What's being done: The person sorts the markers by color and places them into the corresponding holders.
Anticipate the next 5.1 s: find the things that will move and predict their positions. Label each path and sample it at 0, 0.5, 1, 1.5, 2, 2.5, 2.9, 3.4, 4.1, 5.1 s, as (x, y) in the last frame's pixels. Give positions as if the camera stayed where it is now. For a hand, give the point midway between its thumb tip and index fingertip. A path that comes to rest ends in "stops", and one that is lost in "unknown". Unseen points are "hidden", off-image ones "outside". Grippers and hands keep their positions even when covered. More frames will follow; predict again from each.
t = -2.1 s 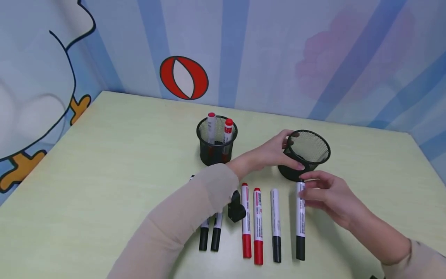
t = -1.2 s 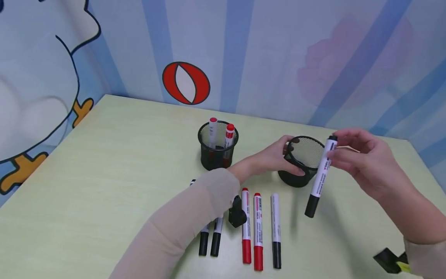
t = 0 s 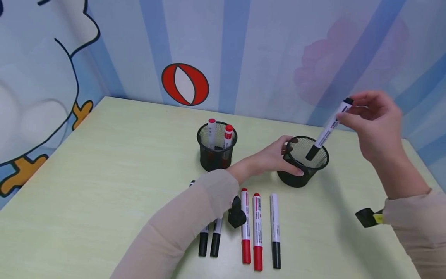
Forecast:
white marker with black cap and bold print: (330, 129) (327, 131) (320, 136) (313, 140) (308, 144) (306, 145) (306, 145) (309, 143) (319, 155) (314, 155)
right hand: (334, 110) (331, 114) (322, 121) (314, 126) (308, 129) (306, 131) (306, 130) (313, 130) (327, 136) (335, 138)

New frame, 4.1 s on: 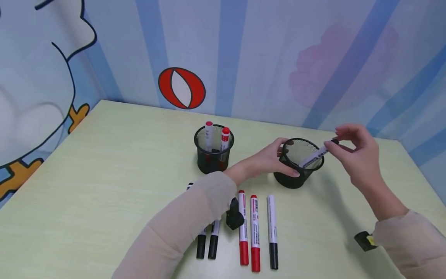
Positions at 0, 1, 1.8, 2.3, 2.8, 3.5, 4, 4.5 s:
right hand: (322, 137) (329, 139) (291, 176) (284, 185) (272, 189) (263, 195) stops

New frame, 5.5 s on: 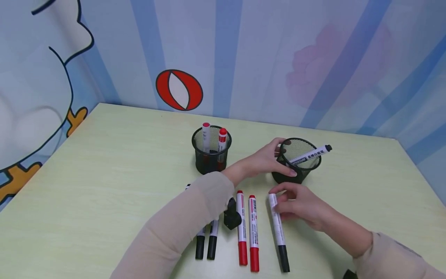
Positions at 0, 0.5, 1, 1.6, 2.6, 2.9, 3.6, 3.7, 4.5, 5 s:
white marker with black cap and faint print: (279, 231) (279, 224) (282, 217) (287, 202) (310, 164) (318, 155) (330, 139) (330, 138) (330, 140) (328, 147)
right hand: (267, 195) (270, 189) (273, 183) (281, 169) (311, 136) (321, 128) (335, 118) (335, 117) (339, 123) (334, 132)

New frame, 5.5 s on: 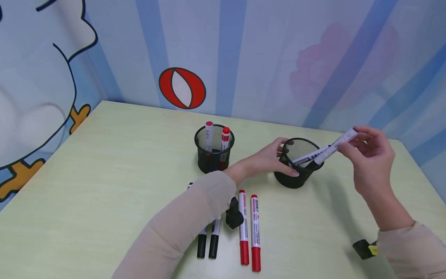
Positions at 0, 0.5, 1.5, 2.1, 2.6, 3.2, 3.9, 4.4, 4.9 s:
white marker with black cap and faint print: (330, 150) (322, 154) (314, 159) (313, 159) (294, 157) stops
left hand: (288, 155) (288, 155) (288, 155) (288, 155) (288, 155) (286, 156) (277, 155) (268, 160) (256, 172)
right hand: (336, 136) (327, 140) (317, 147) (317, 148) (317, 150) (318, 151) (321, 149) (312, 155) (300, 167)

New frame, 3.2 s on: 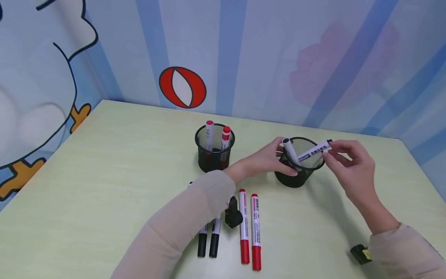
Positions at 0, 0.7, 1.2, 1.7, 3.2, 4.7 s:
left hand: (287, 155) (277, 154) (269, 159) (257, 172) (193, 145) (210, 142)
right hand: (319, 150) (321, 149) (313, 155) (300, 166) (267, 190) (253, 194)

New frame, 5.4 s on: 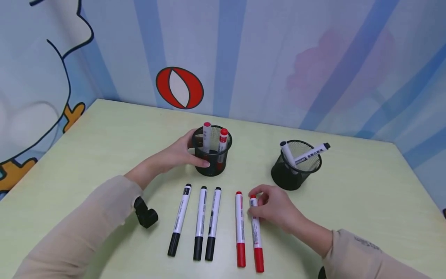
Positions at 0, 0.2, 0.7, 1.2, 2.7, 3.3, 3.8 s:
white marker with red cap: (256, 232) (258, 232) (263, 230) (264, 222) (266, 197) (260, 182) (254, 170)
right hand: (245, 198) (247, 197) (251, 194) (255, 185) (260, 162) (258, 149) (253, 140)

